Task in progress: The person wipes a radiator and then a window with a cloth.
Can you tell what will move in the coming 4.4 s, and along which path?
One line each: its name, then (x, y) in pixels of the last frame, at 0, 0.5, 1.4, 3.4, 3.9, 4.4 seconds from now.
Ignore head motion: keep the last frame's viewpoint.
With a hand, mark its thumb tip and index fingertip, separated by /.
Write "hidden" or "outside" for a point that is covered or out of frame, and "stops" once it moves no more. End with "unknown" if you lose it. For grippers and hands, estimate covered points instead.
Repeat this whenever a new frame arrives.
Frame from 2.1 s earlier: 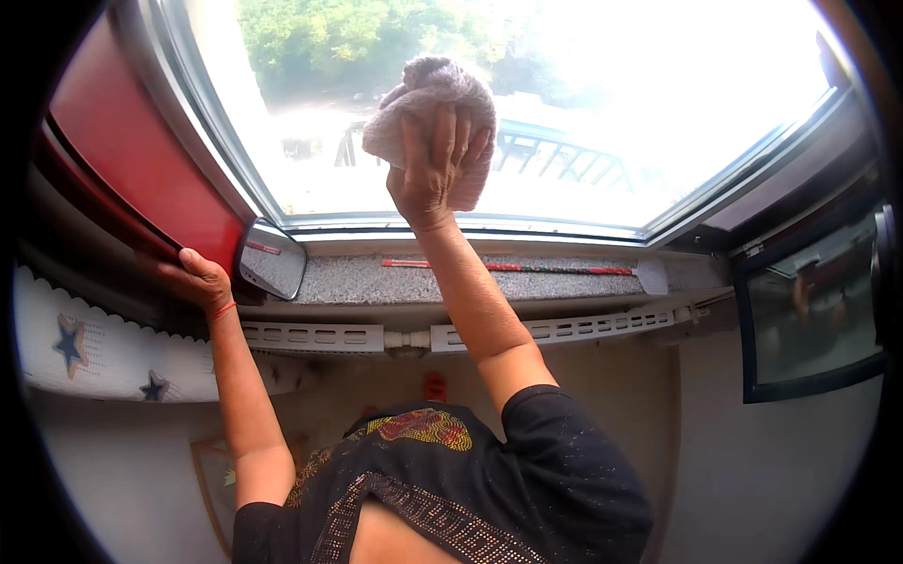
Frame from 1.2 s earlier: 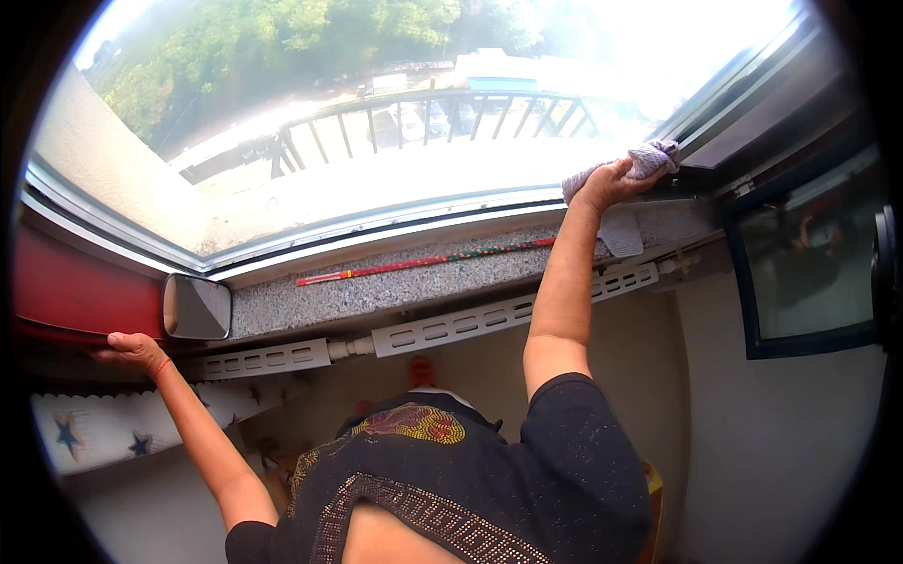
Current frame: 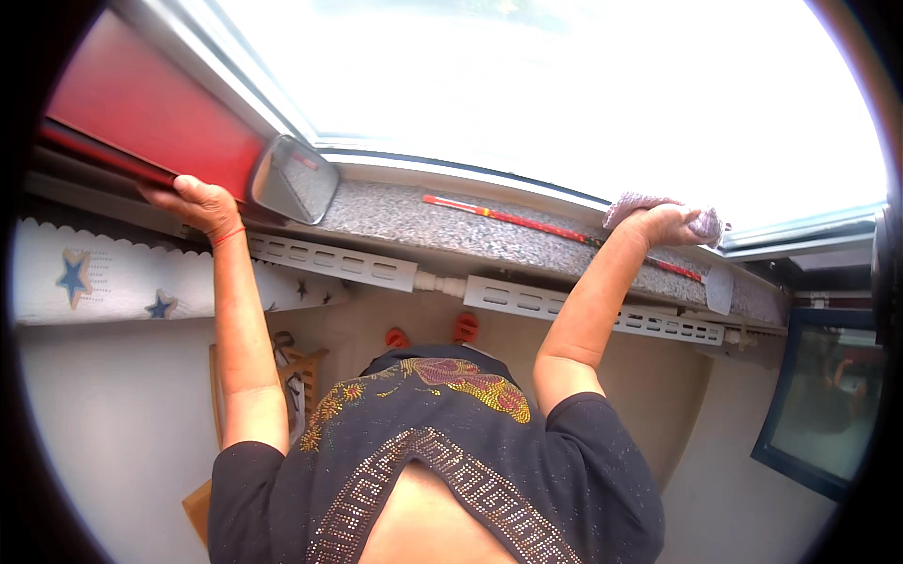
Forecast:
pale purple cloth: (666, 219) (521, 158) (401, 15) hidden hidden hidden
right hand: (693, 214)/(719, 234) (526, 141)/(580, 165) (398, 56)/(350, 25) unknown

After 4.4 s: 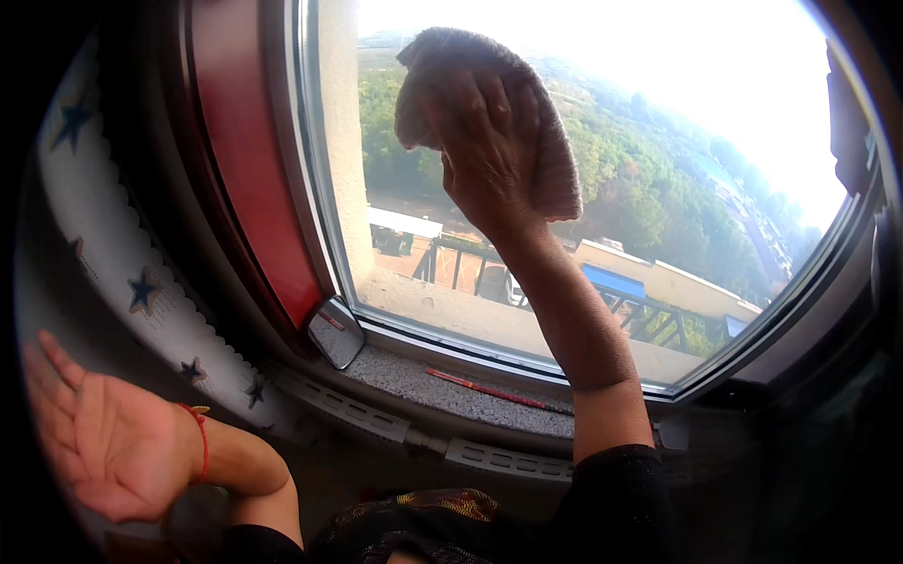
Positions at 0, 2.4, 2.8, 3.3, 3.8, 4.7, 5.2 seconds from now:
pale purple cloth: (487, 116) (695, 292) (745, 333) (672, 275) (422, 195) (717, 173) (800, 273)
right hand: (452, 136)/(425, 87) (670, 296)/(708, 283) (740, 328)/(770, 332) (655, 283)/(697, 270) (409, 220)/(392, 185) (692, 168)/(729, 139) (794, 270)/(824, 262)

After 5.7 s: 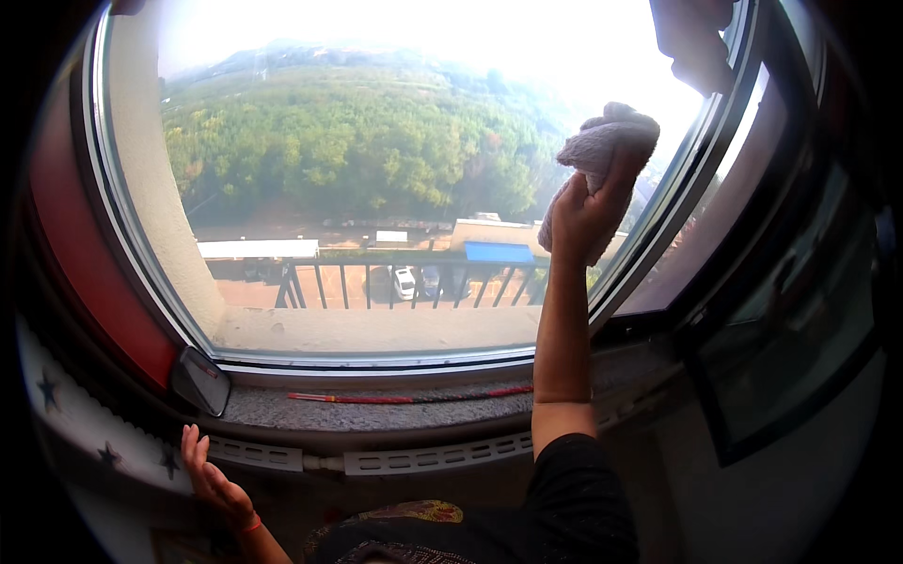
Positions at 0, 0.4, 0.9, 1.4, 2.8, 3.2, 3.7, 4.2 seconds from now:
pale purple cloth: (604, 162) (596, 153) (614, 149) (363, 120) (134, 148) (129, 138) (381, 81) (518, 116)
left hand: (203, 467)/(201, 440) (199, 458)/(195, 430) (210, 462)/(210, 437) (208, 431)/(215, 395) (150, 134)/(102, 122) (140, 127)/(122, 111) (415, 85)/(413, 34) (533, 126)/(556, 84)
right hand: (582, 168)/(623, 138) (581, 161)/(617, 131) (603, 155)/(646, 129) (323, 145)/(346, 74) (427, 456)/(417, 437) (387, 468)/(374, 450) (462, 463)/(447, 446) (474, 478)/(459, 464)

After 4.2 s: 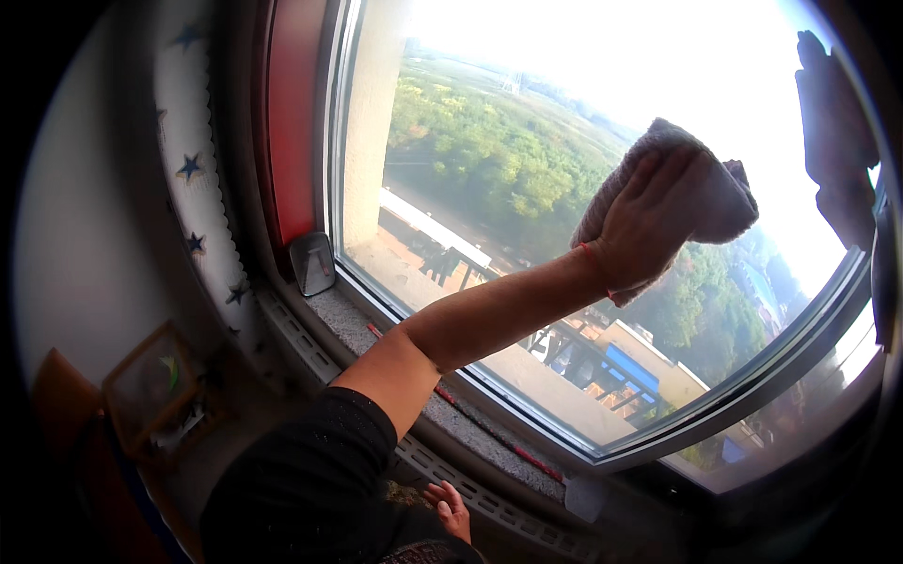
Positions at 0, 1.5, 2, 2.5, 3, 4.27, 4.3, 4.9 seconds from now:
pale purple cloth: (669, 197) (618, 150) (781, 321) (660, 163) (387, 61) (445, 111) (455, 116) (621, 205)
left hand: (681, 215)/(707, 178) (630, 172)/(647, 135) (791, 344)/(818, 316) (677, 181)/(698, 134) (398, 65)/(383, 32) (455, 122)/(447, 79) (465, 127)/(458, 83) (629, 221)/(653, 183)
right hand: (440, 500)/(443, 483) (429, 487)/(427, 473) (443, 513)/(442, 497) (425, 500)/(427, 485) (408, 476)/(409, 464) (428, 482)/(428, 468) (429, 483)/(428, 469) (432, 494)/(430, 479)

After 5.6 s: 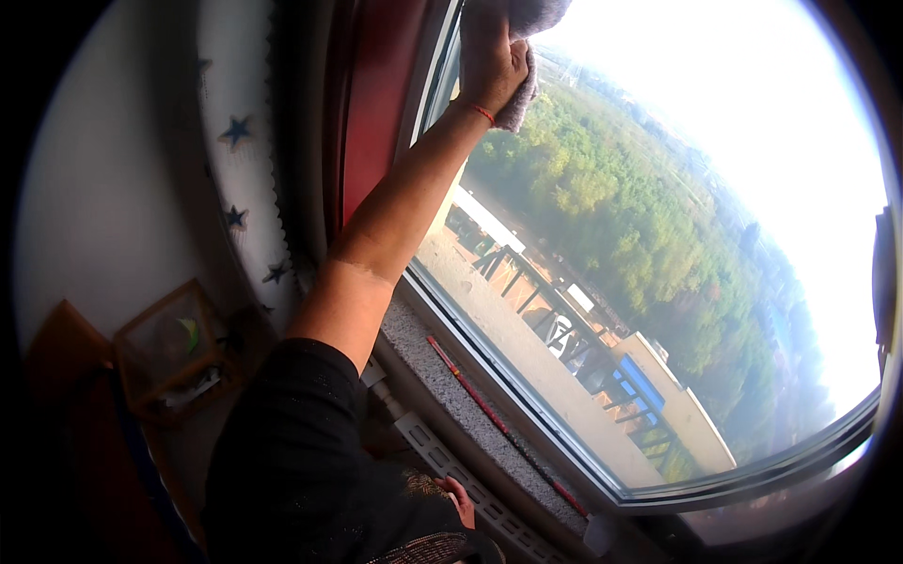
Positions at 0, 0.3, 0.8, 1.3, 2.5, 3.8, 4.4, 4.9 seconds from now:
pale purple cloth: (516, 39) (459, 145) (455, 173) (569, 128) (668, 397) (687, 460) (623, 476) (733, 415)
left hand: (506, 34)/(500, 15) (464, 156)/(446, 122) (463, 186)/(446, 152) (582, 146)/(578, 102) (665, 419)/(691, 431) (684, 483)/(698, 489) (626, 491)/(644, 497) (743, 407)/(765, 426)
right hand: (445, 492)/(445, 477) (448, 492)/(450, 478) (455, 493)/(457, 479) (457, 497)/(457, 480) (461, 524)/(464, 505) (475, 548)/(479, 529) stops

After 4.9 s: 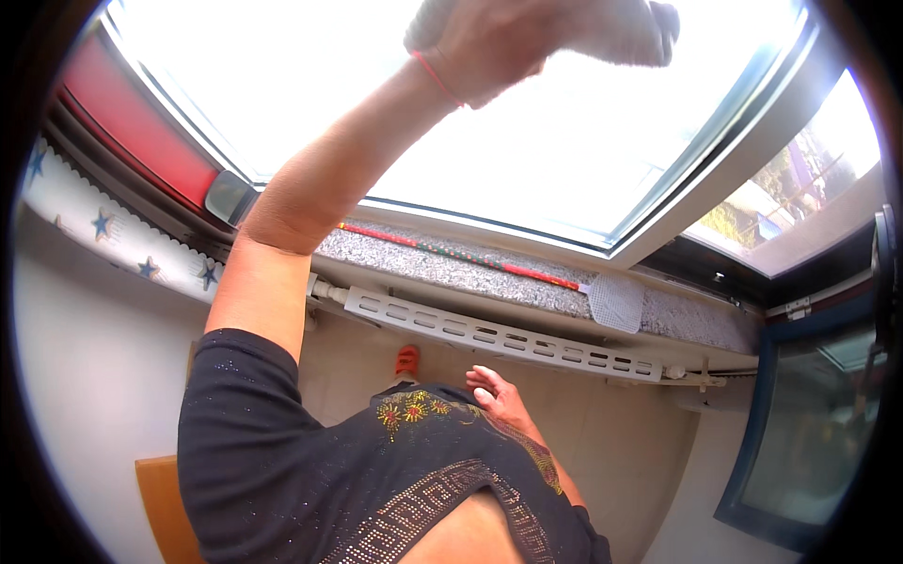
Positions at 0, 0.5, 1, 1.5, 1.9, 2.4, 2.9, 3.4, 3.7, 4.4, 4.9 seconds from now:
pale purple cloth: (557, 28) (515, 162) (497, 138) (497, 174) (499, 177) (475, 226) (545, 182) (626, 194) (677, 180) (564, 141) (341, 124)
left hand: (576, 16)/(627, 6) (534, 178)/(569, 176) (513, 165)/(545, 154) (495, 159)/(509, 123) (512, 142)/(516, 135) (493, 190)/(505, 180) (534, 147)/(534, 109) (566, 240)/(600, 173) (643, 218)/(647, 160) (343, 303)/(346, 298) (319, 277)/(322, 272)
right hand: (475, 390)/(475, 368) (509, 261)/(527, 219) (545, 168)/(589, 150) (544, 184)/(553, 162) (530, 239)/(583, 229) (542, 250)/(558, 234) (516, 193)/(589, 207) (625, 206)/(682, 242) (650, 179)/(713, 199) (524, 141)/(596, 126) (329, 149)/(315, 132)

